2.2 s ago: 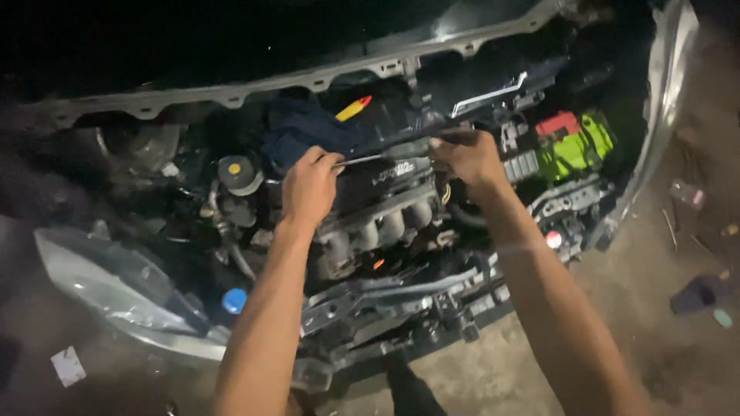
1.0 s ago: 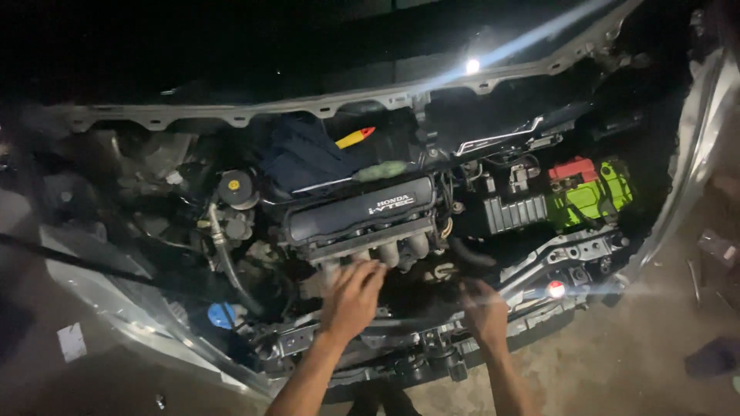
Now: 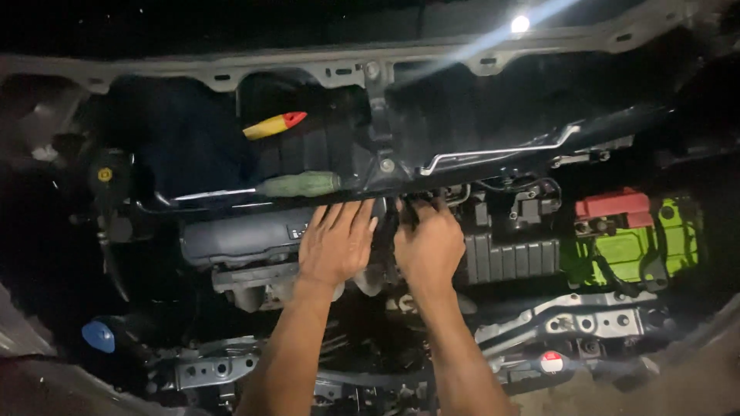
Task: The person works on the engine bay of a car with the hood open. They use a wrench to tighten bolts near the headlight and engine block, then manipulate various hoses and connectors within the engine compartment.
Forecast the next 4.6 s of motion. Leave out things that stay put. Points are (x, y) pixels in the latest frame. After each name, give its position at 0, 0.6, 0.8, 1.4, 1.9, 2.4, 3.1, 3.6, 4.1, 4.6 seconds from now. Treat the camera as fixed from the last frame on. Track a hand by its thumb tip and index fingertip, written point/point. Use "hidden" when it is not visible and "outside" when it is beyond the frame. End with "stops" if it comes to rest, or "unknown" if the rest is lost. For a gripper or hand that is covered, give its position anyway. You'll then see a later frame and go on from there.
left hand: (373, 225)/(373, 198) (370, 224)/(373, 196) (371, 226)/(375, 199) (370, 242)/(371, 209) stops
right hand: (399, 206)/(411, 207) (395, 209)/(407, 202) (398, 212)/(407, 205) (399, 211)/(416, 216) (423, 203)/(407, 231) (404, 232)/(413, 221) (410, 197)/(418, 195) (398, 196)/(407, 195) (421, 208)/(436, 212) (420, 221)/(431, 205)

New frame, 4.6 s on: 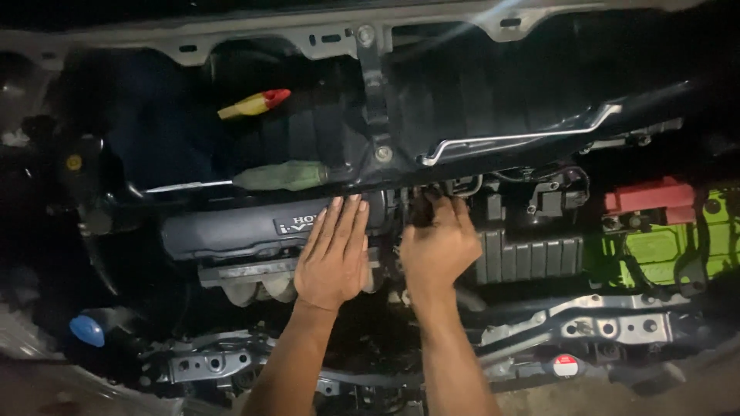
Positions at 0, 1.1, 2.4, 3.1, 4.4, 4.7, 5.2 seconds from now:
purple wiring connector: hidden hidden (578, 198) (578, 198) (578, 198) (578, 198) (590, 180)
left hand: (364, 240)/(365, 205) (365, 237)/(367, 204) (364, 243)/(364, 206) (361, 244)/(362, 207) (366, 237)/(368, 203) (471, 248)/(495, 233) (507, 181)/(517, 166)
right hand: (421, 215)/(434, 197) (481, 186)/(489, 191) (382, 259)/(380, 266) (406, 283)/(404, 279) (431, 275)/(448, 265) (508, 187)/(517, 176) (569, 182)/(580, 173)

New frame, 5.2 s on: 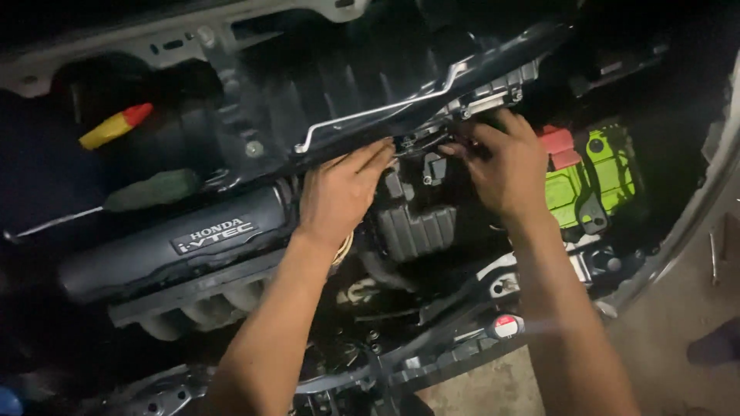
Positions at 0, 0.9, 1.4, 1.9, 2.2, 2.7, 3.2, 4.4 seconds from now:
purple wiring connector: (465, 143) (466, 131) (467, 131) (471, 127) (470, 137) stops
left hand: (383, 159)/(391, 142) (453, 177)/(445, 157) (458, 174)/(452, 154) (457, 176)/(447, 157) (438, 241)/(433, 213) (349, 262)/(349, 254) (334, 277)/(341, 270) (469, 214)/(470, 202)
right hand: (452, 149)/(459, 139) (476, 145)/(471, 147) (475, 150)/(467, 152) (458, 133)/(455, 136) (452, 199)/(464, 156) (390, 249)/(395, 212) (390, 245)/(396, 208) (485, 229)/(481, 209)

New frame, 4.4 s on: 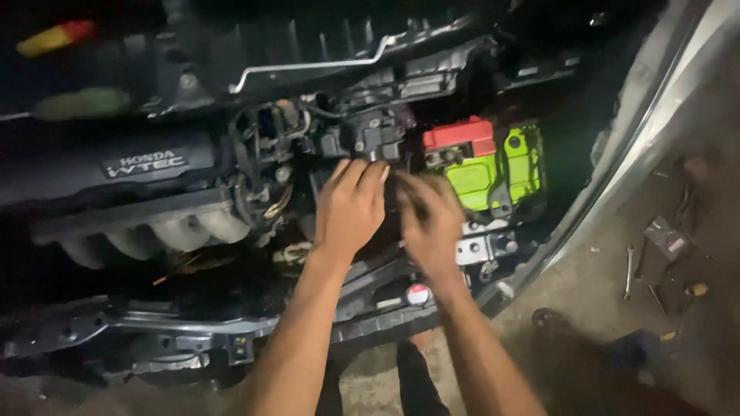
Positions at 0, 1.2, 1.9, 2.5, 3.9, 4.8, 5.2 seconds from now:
left hand: (384, 174)/(386, 164) (393, 165)/(389, 161) (398, 161)/(393, 162) (399, 163)/(392, 163) (405, 155)/(399, 166) stops
right hand: (400, 193)/(398, 175) (428, 205)/(427, 207) (427, 201)/(419, 197) (437, 190)/(427, 171) (556, 197)/(550, 206) (555, 170)/(552, 180) (560, 190)/(559, 196)

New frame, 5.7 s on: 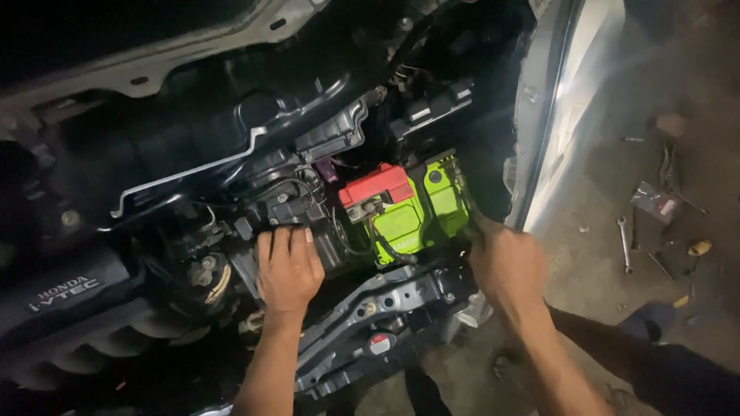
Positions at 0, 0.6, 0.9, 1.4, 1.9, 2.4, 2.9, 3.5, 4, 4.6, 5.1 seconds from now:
left hand: (303, 231)/(303, 235) (295, 227)/(300, 235) (300, 231)/(301, 237) (297, 230)/(301, 239) (302, 233)/(302, 242) (305, 230)/(303, 236) (308, 232)/(308, 228) (410, 262)/(411, 257) (424, 281)/(429, 268) (359, 264)/(368, 241) (387, 256)/(386, 266)
right hand: (478, 240)/(475, 232) (448, 269)/(446, 258) (416, 263)/(411, 261) (418, 265)/(412, 261) (478, 217)/(479, 224) (474, 221)/(475, 213) (463, 237)/(467, 230) (461, 245)/(471, 231) (464, 244)/(472, 229) (477, 220)/(481, 221) (478, 226)/(479, 232)

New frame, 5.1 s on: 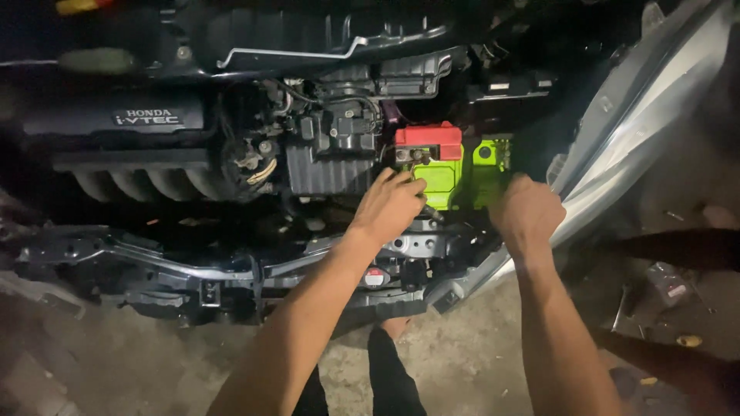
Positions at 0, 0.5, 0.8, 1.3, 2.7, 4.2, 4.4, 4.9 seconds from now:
left hand: (417, 201)/(413, 209) (434, 218)/(441, 221) (433, 218)/(449, 212) (434, 214)/(445, 216) (365, 292)/(369, 282) (187, 319)/(181, 311) (198, 316)/(181, 295) (210, 324)/(187, 295)
right hand: (508, 202)/(507, 208) (494, 182)/(513, 188) (507, 194)/(519, 188) (506, 204)/(515, 193) (396, 304)/(406, 293) (224, 307)/(238, 296) (216, 308)/(219, 308) (214, 300)/(222, 299)

